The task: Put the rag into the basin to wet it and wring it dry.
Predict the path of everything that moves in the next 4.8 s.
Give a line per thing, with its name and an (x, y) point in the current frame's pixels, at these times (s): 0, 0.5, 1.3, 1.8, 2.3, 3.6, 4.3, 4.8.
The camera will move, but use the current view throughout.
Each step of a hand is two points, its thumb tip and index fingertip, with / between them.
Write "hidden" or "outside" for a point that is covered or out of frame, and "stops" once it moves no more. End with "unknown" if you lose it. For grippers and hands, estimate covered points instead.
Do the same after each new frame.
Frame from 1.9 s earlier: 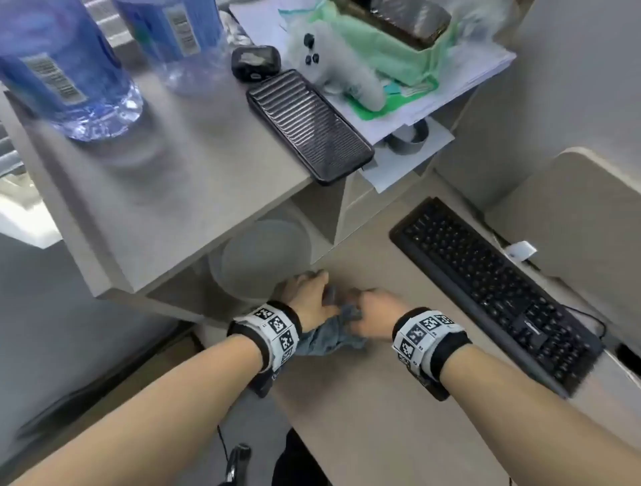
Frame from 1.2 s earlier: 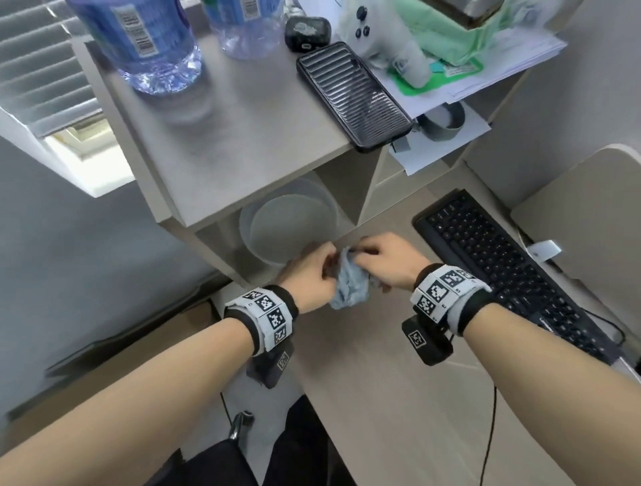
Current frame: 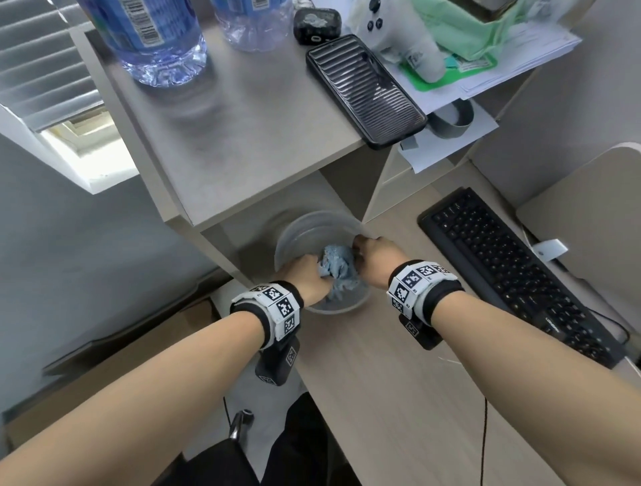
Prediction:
light blue rag: (340, 269) (339, 257) (339, 284) (339, 282) (345, 272) (341, 276) (338, 287) (347, 282)
clear round plastic basin: (324, 261) (337, 274) stops
left hand: (330, 277)/(322, 276) (336, 308)/(332, 269) (325, 270)/(328, 253) (330, 295)/(332, 265) (342, 293)/(341, 262) (330, 289)/(332, 272) (321, 262)/(326, 261) (342, 267)/(352, 242)
right hand: (357, 256)/(359, 250) (348, 292)/(346, 277) (351, 286)/(346, 259) (347, 299)/(341, 269) (349, 285)/(349, 265) (347, 290)/(344, 282) (366, 281)/(359, 269) (362, 266)/(373, 262)

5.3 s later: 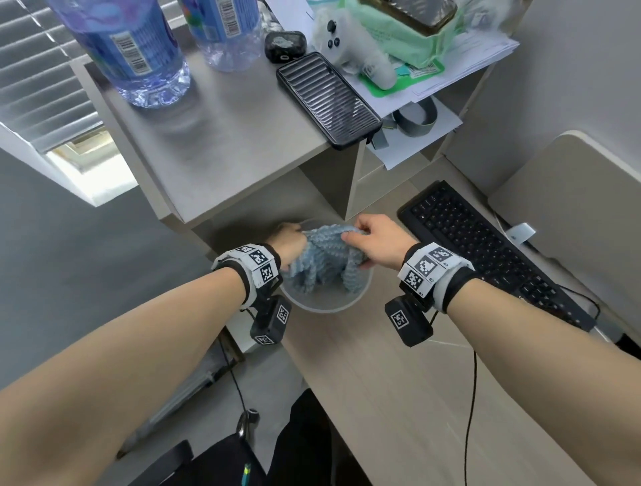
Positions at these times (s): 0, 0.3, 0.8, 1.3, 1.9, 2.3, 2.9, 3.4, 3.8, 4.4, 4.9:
light blue rag: (327, 259) (328, 251) (339, 246) (327, 254) (331, 244) (326, 243) (321, 247) (336, 255) (333, 251) (341, 269) (338, 267)
left hand: (302, 241)/(313, 237) (323, 239)/(329, 231) (335, 289)/(330, 259) (321, 256)/(320, 238) (335, 277)/(338, 251) (326, 257)/(330, 251) (336, 257)/(328, 245) (336, 277)/(327, 240) (338, 276)/(334, 267) (331, 259)/(329, 259) (334, 279)/(327, 273)
right hand: (342, 235)/(355, 241) (316, 259)/(334, 233) (349, 237)/(337, 224) (349, 273)/(346, 250) (343, 255)/(332, 228) (346, 244)/(346, 232) (349, 268)/(335, 266) (331, 258)/(329, 250) (337, 260)/(325, 243) (334, 240)/(336, 258) (325, 242)/(326, 258)

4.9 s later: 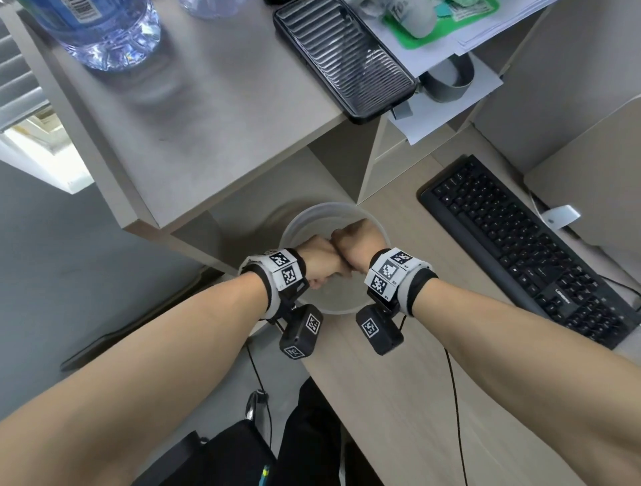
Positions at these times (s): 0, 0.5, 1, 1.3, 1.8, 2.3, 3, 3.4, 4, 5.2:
light blue rag: (351, 261) (347, 259) hidden hidden hidden (353, 261) hidden hidden hidden (357, 238)
left hand: (347, 276)/(339, 271) (340, 258)/(331, 256) (344, 265)/(341, 262) (350, 269)/(346, 267) (348, 270)/(343, 271) (339, 252)/(339, 241) (346, 260)/(341, 260) (345, 271)/(343, 267) (348, 267)/(344, 265) (330, 201)/(344, 227)
right hand: (336, 233)/(337, 252) (337, 231)/(334, 252) (343, 238)/(341, 250) (336, 235)/(340, 254) (343, 232)/(343, 252) (349, 241)/(346, 246) (333, 225)/(342, 245) (331, 223)/(344, 244) (334, 217)/(349, 242) (356, 208)/(340, 227)

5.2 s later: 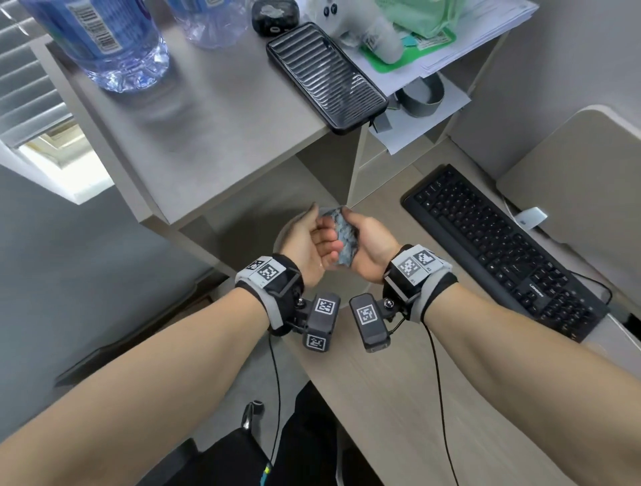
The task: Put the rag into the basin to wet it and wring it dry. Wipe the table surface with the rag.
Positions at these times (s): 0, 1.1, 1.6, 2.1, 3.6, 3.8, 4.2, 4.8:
light blue rag: (344, 236) (352, 259) (383, 280) (334, 251) (321, 298) (316, 298) (322, 307) (280, 263)
clear round plastic basin: (325, 260) (325, 260) (327, 260) (288, 229) (259, 206) stops
left hand: (319, 204)/(331, 226) (350, 220)/(365, 240) (305, 235)/(306, 250) (292, 256)/(290, 264) (308, 308)/(301, 292) (292, 292)/(287, 280) (298, 300)/(311, 283) (242, 313)/(248, 288)
right hand: (342, 210)/(328, 227) (372, 212)/(369, 228) (374, 262)/(367, 272) (329, 235)/(322, 241) (351, 278)/(344, 270) (359, 303)/(353, 291) (328, 302)/(327, 278) (286, 301)/(273, 270)

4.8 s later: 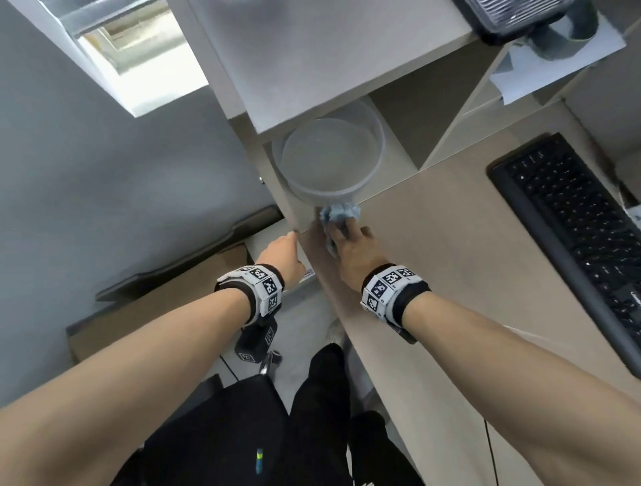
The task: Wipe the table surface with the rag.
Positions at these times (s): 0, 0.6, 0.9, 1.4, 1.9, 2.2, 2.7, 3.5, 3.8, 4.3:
light blue rag: (339, 217) (335, 251) (433, 208) (441, 222) (452, 231) (472, 223) (520, 239) (474, 278) (575, 345) (477, 333)
left hand: (292, 263)/(300, 238) (307, 258)/(305, 242) (325, 251)/(330, 241) (349, 244)/(363, 232) (376, 228)/(381, 216) (395, 225)/(398, 206) (398, 226)/(401, 203) (402, 229)/(404, 206) (402, 262)/(408, 241) (397, 275)/(411, 242)
right hand: (339, 260)/(329, 224) (356, 279)/(344, 254) (425, 242)/(433, 220) (448, 264)/(442, 228) (468, 284)/(457, 251) (461, 261)/(458, 222) (494, 273)/(503, 236) (470, 317)/(462, 276) (555, 380)/(563, 334) (484, 367)/(470, 329)

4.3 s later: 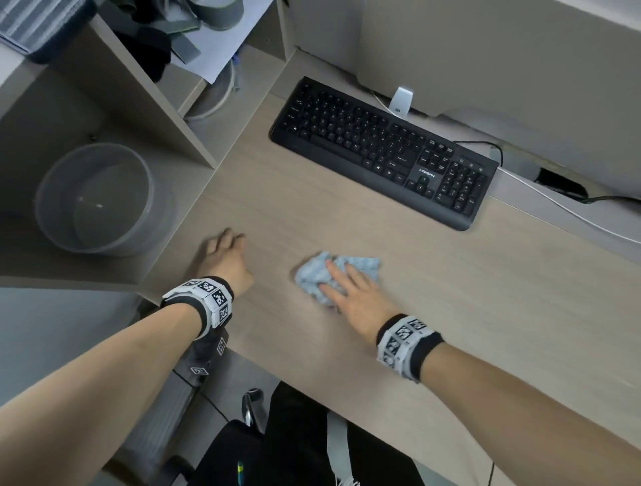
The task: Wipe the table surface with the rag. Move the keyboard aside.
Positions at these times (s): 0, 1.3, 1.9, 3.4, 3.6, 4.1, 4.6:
light blue rag: (329, 275) (302, 282) (395, 313) (421, 309) (460, 288) (364, 267) (379, 273)
left hand: (239, 269)/(240, 234) (193, 323)/(206, 295) (224, 309)/(223, 284) (337, 284)/(360, 261) (334, 281)/(359, 264) (286, 209)/(293, 200) (299, 125)/(277, 121)
right hand: (348, 299)/(322, 275) (295, 323)/(283, 289) (389, 354)/(381, 313) (423, 353)/(414, 308) (438, 316)/(450, 278) (382, 278)/(378, 253) (478, 181)/(497, 189)

